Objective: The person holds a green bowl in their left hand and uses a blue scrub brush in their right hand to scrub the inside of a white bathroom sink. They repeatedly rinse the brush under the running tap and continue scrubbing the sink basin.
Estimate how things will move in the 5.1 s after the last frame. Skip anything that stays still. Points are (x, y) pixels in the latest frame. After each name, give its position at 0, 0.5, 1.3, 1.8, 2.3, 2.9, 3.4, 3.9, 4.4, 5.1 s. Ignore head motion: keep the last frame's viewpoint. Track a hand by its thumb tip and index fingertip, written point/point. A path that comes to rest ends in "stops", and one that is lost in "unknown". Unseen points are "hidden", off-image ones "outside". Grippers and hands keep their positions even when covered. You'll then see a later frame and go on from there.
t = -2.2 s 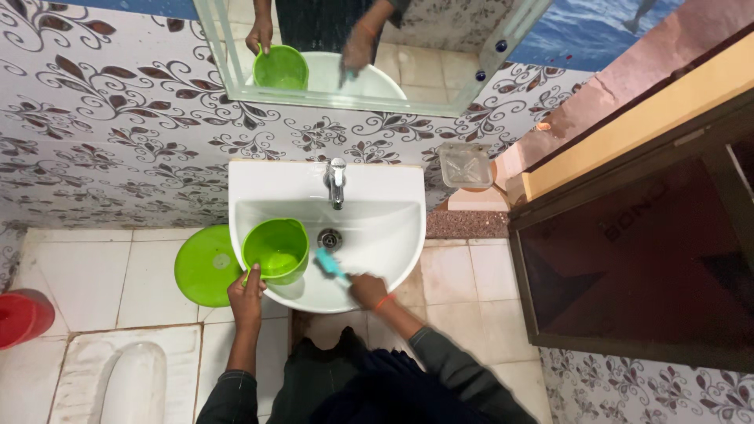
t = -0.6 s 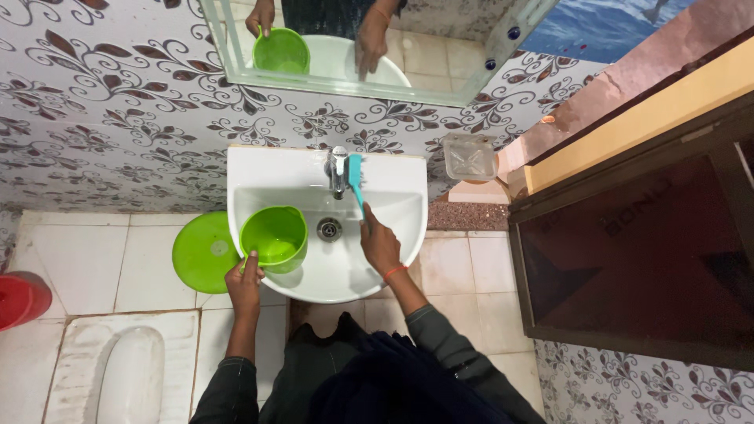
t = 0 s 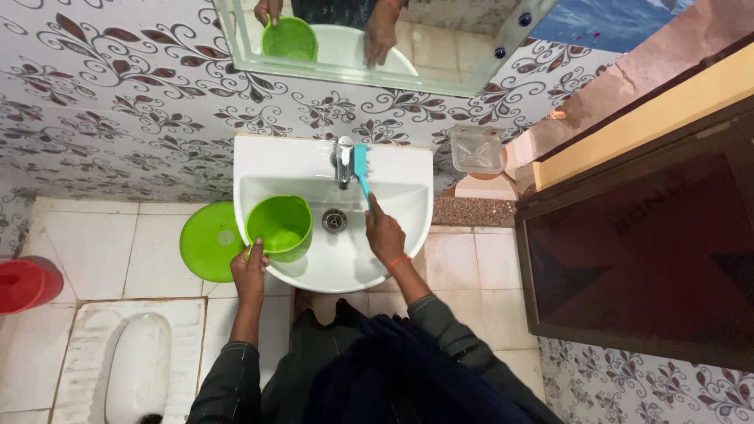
blue scrub brush: (363, 181) (379, 175) (393, 177) (361, 170) (369, 171) (368, 171) (367, 172) (368, 171) (367, 175) (358, 165)
right hand: (375, 215)/(379, 195) (380, 206)/(386, 188) (394, 209)/(401, 190) (361, 208)/(367, 186) (379, 203)/(381, 183) (377, 203)/(379, 185) (375, 202)/(377, 183) (378, 202)/(380, 184) (376, 206)/(379, 187) (374, 205)/(374, 181)

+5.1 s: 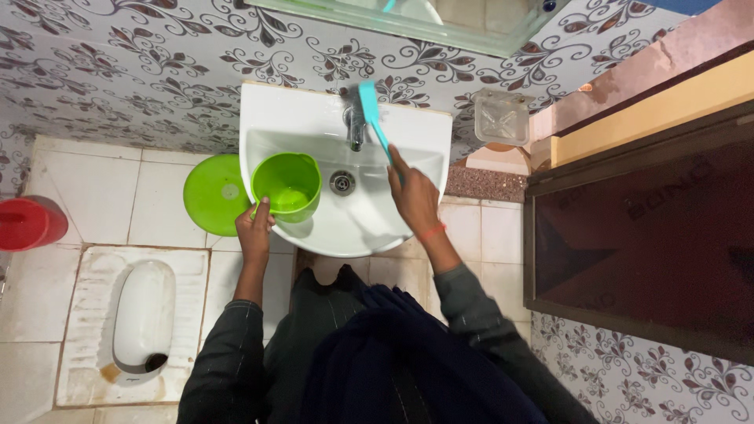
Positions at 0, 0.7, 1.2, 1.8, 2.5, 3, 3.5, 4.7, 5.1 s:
blue scrub brush: (376, 125) (383, 113) (379, 131) (375, 169) (399, 177) (383, 140) (350, 177) (329, 133) (306, 129)
left hand: (266, 198)/(276, 212) (268, 199)/(277, 214) (269, 200)/(277, 216) (271, 201)/(279, 216) (270, 201)/(279, 214) (268, 202)/(276, 214) (269, 203)/(278, 218) (263, 213)/(273, 226) (265, 214)/(275, 224)
right hand: (389, 169)/(391, 144) (394, 153)/(397, 131) (389, 173)/(392, 150) (390, 211)/(389, 187) (408, 212)/(412, 193) (387, 173)/(392, 156) (370, 226)/(367, 200) (340, 179)/(341, 152) (323, 176)/(321, 149)

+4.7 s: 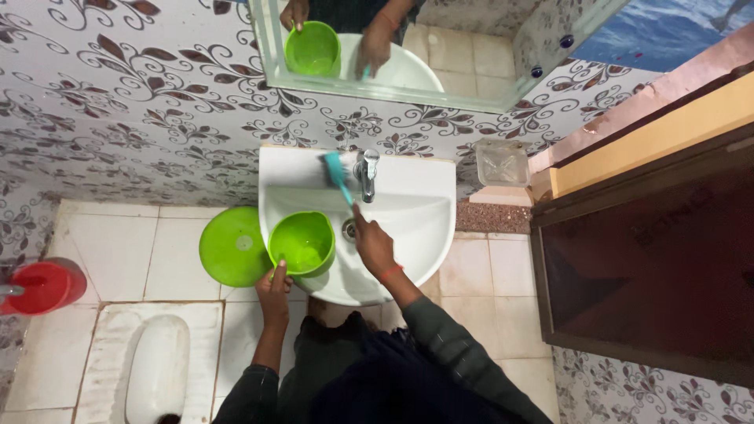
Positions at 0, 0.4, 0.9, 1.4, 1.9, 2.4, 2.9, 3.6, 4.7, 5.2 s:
green plastic mug with handle: (302, 243) (304, 244) (304, 246) (305, 244) (304, 244) (302, 243) (302, 241) (306, 243) (316, 229) (319, 230)
blue scrub brush: (343, 186) (322, 184) (333, 184) (368, 208) (429, 202) (452, 197) (427, 193) (426, 199) (392, 197) (407, 187)
left hand: (283, 263)/(291, 275) (284, 265)/(293, 274) (284, 265)/(294, 273) (284, 262)/(293, 270) (283, 263)/(292, 275) (282, 262)/(292, 275) (283, 260)/(292, 274) (288, 258)/(297, 271) (300, 245)/(302, 260) (304, 245)/(304, 255)
right hand: (355, 227)/(354, 203) (338, 225)/(336, 201) (348, 223)/(346, 200) (388, 248)/(385, 226) (431, 235)/(436, 220) (447, 230)/(455, 214) (426, 229)/(433, 213) (427, 233)/(433, 215) (397, 234)/(402, 215) (407, 223)/(411, 205)

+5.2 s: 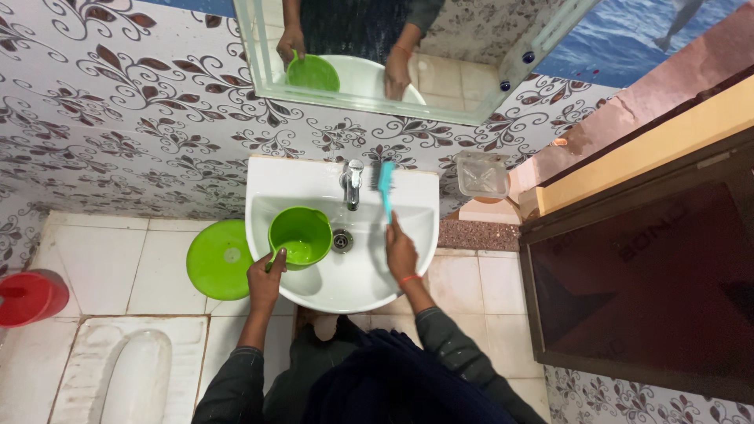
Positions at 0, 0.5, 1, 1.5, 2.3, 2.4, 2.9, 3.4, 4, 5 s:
blue scrub brush: (386, 196) (415, 196) (417, 202) (380, 209) (412, 217) (416, 214) (423, 215) (383, 212) (385, 214) (393, 197)
left hand: (284, 251)/(284, 262) (275, 259)/(277, 275) stops
right hand: (386, 230)/(390, 213) (412, 227)/(419, 211) (415, 232)/(421, 217) (384, 242)/(390, 223) (413, 252)/(420, 233) (414, 248)/(422, 231) (420, 249)/(428, 231) (386, 245)/(392, 227) (387, 249)/(394, 230) (394, 229)/(400, 213)

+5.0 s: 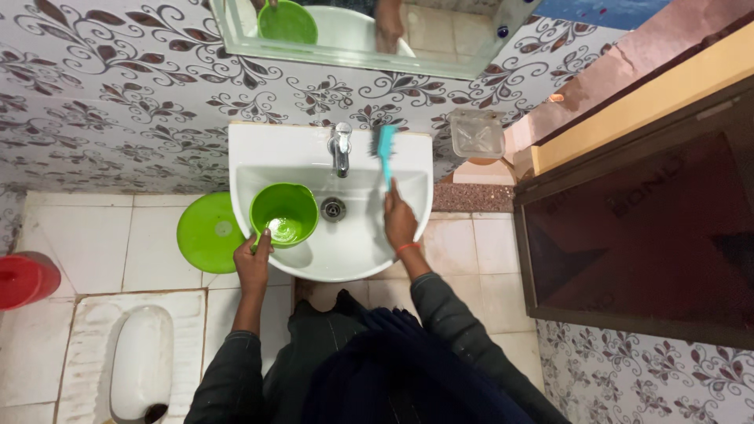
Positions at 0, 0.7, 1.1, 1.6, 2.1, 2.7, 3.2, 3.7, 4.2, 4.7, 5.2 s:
blue scrub brush: (385, 163) (370, 187) (409, 181) (423, 185) (400, 181) (395, 173) (368, 173) (363, 175) (395, 165) (427, 167) (416, 171)
right hand: (387, 197)/(393, 180) (375, 223)/(380, 205) (405, 214)/(414, 198) (420, 220)/(428, 202) (402, 216)/(408, 199) (396, 206)/(402, 191) (374, 210)/(379, 192) (370, 210)/(375, 192) (395, 199)/(401, 183) (423, 198)/(430, 183) (416, 203)/(424, 186)

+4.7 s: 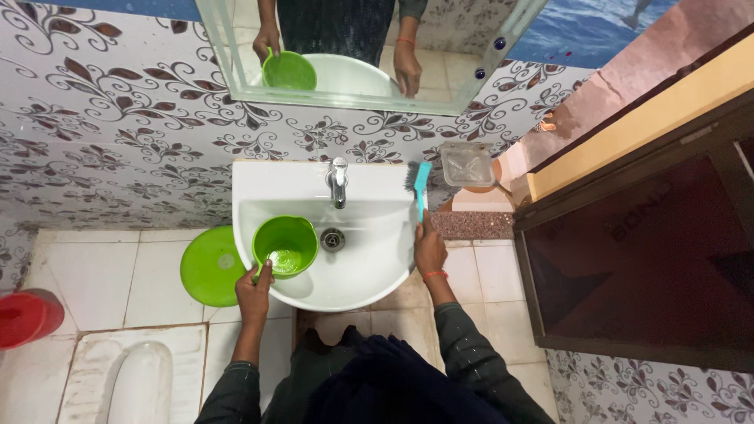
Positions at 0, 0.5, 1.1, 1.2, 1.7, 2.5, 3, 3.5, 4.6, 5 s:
blue scrub brush: (421, 196) (410, 200) (397, 200) (409, 196) (383, 210) (366, 269) (311, 275) (371, 257) (342, 283) (379, 272)
right hand: (417, 226)/(424, 211) (411, 231)/(419, 214) (397, 231)/(403, 216) (408, 228)/(415, 212) (390, 242)/(394, 225) (380, 291)/(378, 279) (323, 287)/(320, 275) (383, 266)/(381, 262) (361, 301)/(356, 289) (394, 284)/(398, 278)

